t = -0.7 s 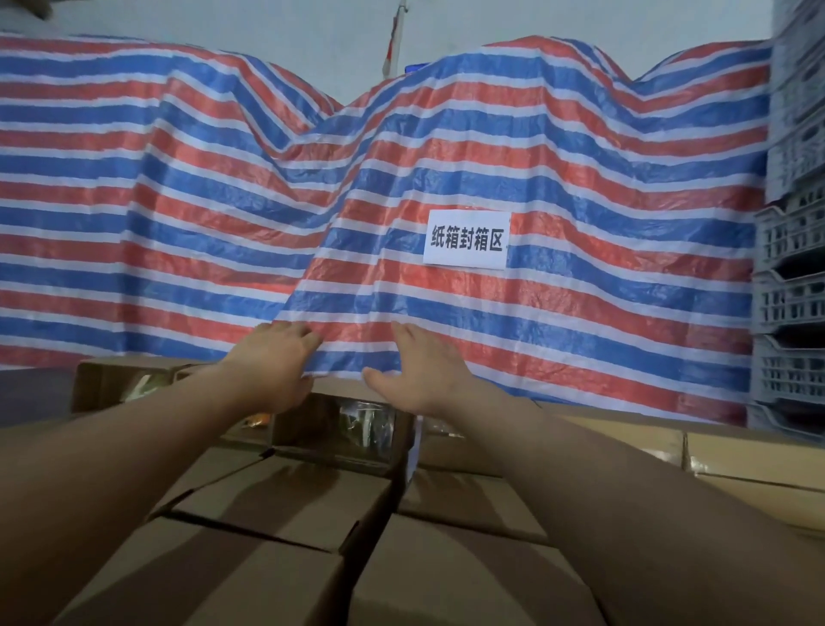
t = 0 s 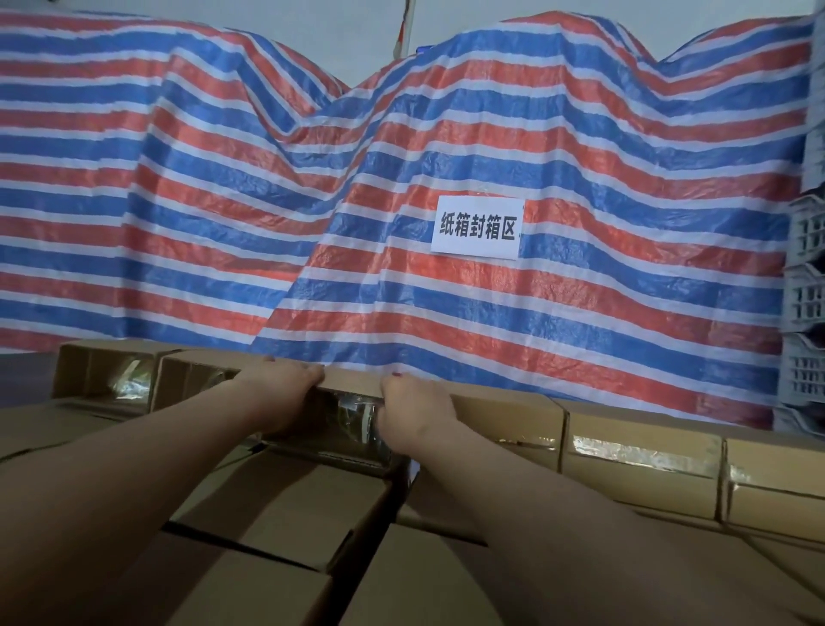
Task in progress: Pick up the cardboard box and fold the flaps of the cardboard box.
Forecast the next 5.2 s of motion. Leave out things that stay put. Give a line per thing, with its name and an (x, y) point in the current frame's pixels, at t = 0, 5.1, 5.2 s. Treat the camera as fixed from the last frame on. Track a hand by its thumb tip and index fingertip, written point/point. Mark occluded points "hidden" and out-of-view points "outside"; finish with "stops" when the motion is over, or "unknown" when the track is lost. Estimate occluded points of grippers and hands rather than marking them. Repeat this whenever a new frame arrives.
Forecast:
left hand: (305, 396)/(328, 368) outside outside

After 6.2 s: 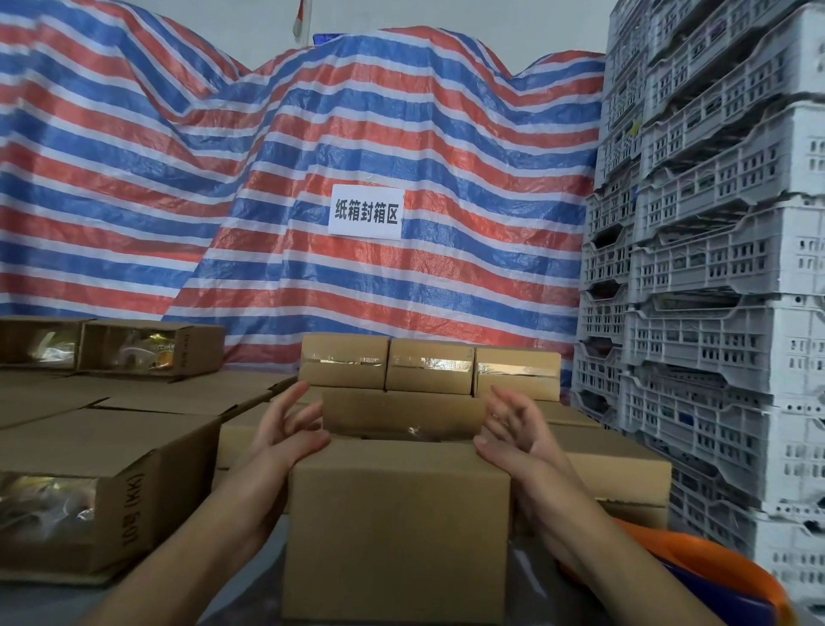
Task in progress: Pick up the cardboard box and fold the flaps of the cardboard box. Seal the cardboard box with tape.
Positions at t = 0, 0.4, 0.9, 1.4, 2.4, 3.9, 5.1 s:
brown cardboard box: (398, 516) (399, 525) (398, 522) (398, 536) (404, 552) stops
orange and blue tape dispenser: (683, 574) (683, 574) (683, 574) (683, 574) (650, 503) (440, 386) (483, 404)
left hand: (325, 434)/(313, 377) (322, 439)/(341, 439) (437, 407)/(427, 391) (463, 478)/(436, 429) (454, 415)/(445, 417) (343, 340)/(373, 375) (302, 386)/(299, 399)
right hand: (465, 446)/(483, 390) (476, 446)/(466, 426) (477, 441)/(462, 429) (486, 426)/(470, 416) (625, 463)/(674, 524) (414, 321)/(415, 361) (426, 349)/(435, 378)

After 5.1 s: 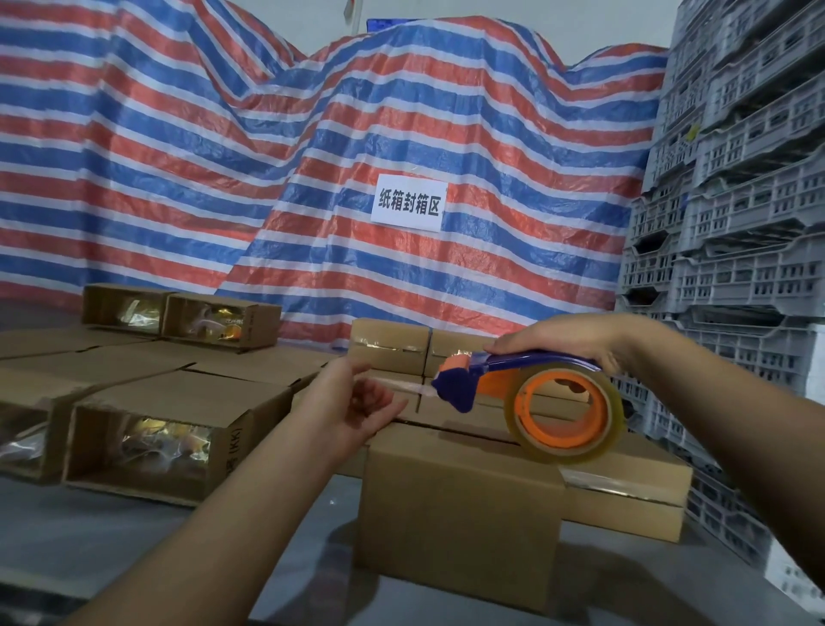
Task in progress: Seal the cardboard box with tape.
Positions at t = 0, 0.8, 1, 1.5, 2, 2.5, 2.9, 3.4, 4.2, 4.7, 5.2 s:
orange and blue tape dispenser: (531, 400) (517, 405) (516, 406) (512, 407) (510, 408) (508, 409) (509, 407) (515, 407) (609, 432) (625, 444) (693, 497)
left hand: (374, 371)/(374, 381) (366, 402)/(366, 419) (364, 400)/(365, 418) (374, 415)/(369, 433) (380, 424)/(370, 470) (375, 418)/(385, 452) (372, 383)/(374, 424) (409, 411)/(397, 421) (419, 396)/(409, 400) (506, 471)/(487, 431) (547, 497)/(492, 450)
right hand: (485, 350)/(487, 374) (467, 355)/(473, 378) (466, 354)/(468, 373) (462, 357)/(464, 374) (460, 355)/(459, 372) (460, 359)/(461, 376) (459, 357)/(458, 377) (465, 358)/(474, 384) (536, 393)/(557, 418) (559, 392)/(584, 427) (608, 430)/(655, 475)

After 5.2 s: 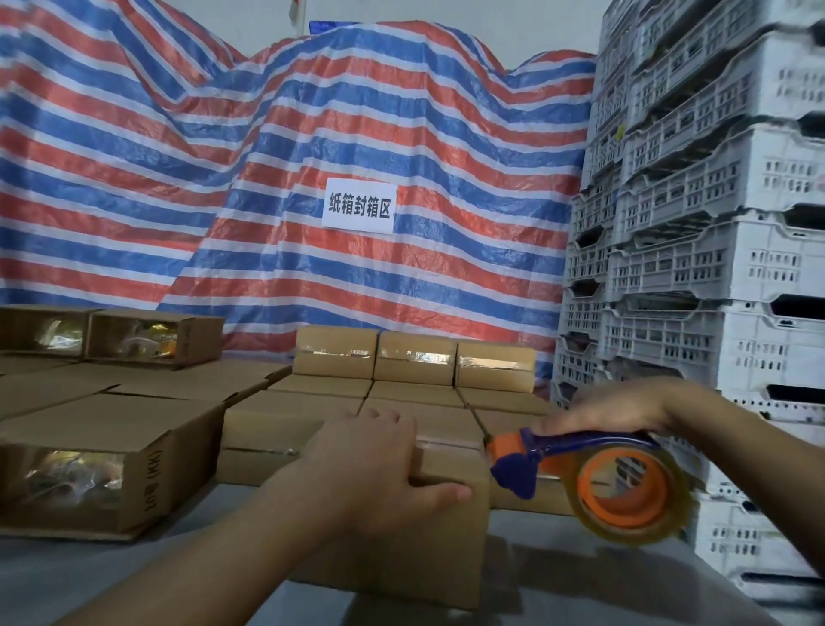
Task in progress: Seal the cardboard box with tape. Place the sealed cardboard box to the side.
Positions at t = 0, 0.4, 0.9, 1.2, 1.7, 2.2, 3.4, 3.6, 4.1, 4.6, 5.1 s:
brown cardboard box: (393, 520) (390, 513) (388, 513) (388, 511) (389, 512) (389, 513) (393, 510) (405, 456) (397, 325) (348, 318) (327, 349)
orange and blue tape dispenser: (590, 476) (613, 471) (601, 470) (561, 504) (587, 553) (617, 562) (617, 562) (617, 562) (617, 562) hidden hidden
left hand: (465, 490)/(419, 448) (506, 498)/(501, 440) (508, 496)/(511, 450) (507, 508)/(512, 448) (511, 506)/(509, 436) (494, 526)/(492, 398) (330, 457)/(338, 444) (334, 412)/(339, 393) (332, 285)/(342, 285) (306, 283)/(308, 296) (298, 313)/(295, 323)
right hand: (528, 419)/(571, 458) (559, 414)/(582, 457) (525, 462)/(572, 445) (524, 484)/(576, 494) (522, 421)/(530, 472) (495, 421)/(452, 435) (426, 509)/(480, 423) (445, 467)/(480, 391) (440, 304)/(463, 308) (393, 292)/(382, 316) (369, 313)/(369, 351)

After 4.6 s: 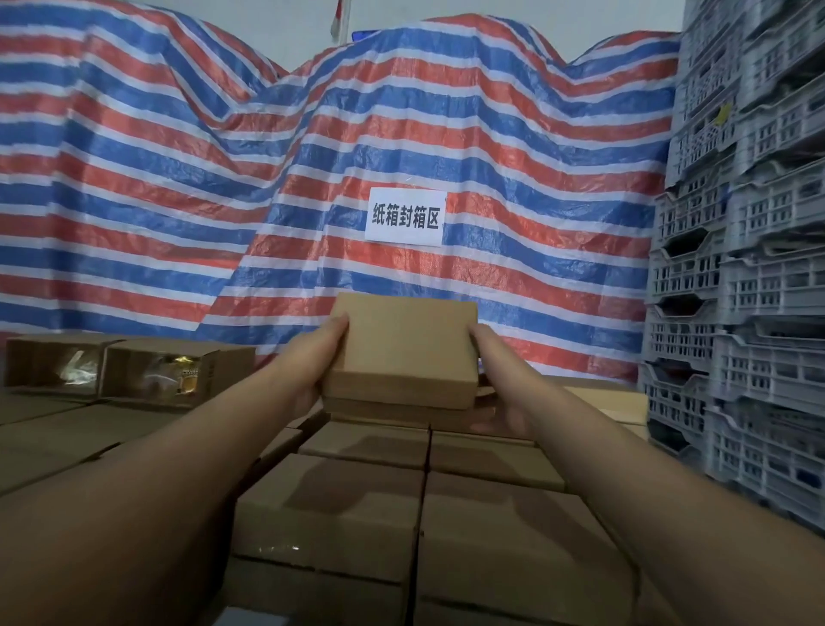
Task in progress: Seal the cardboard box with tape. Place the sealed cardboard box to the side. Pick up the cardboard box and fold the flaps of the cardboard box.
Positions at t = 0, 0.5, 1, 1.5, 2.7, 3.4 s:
brown cardboard box: (402, 359) (373, 392) (368, 407) stops
left hand: (349, 314)/(352, 331) (338, 350)/(334, 362) (334, 359)/(330, 372) (277, 300)/(281, 332) (127, 350)/(122, 332) (131, 341)/(126, 322)
right hand: (466, 325)/(449, 357) (429, 350)/(428, 397) (425, 363)/(431, 409) (407, 331)/(408, 361) (178, 357)/(210, 327) (201, 338)/(194, 336)

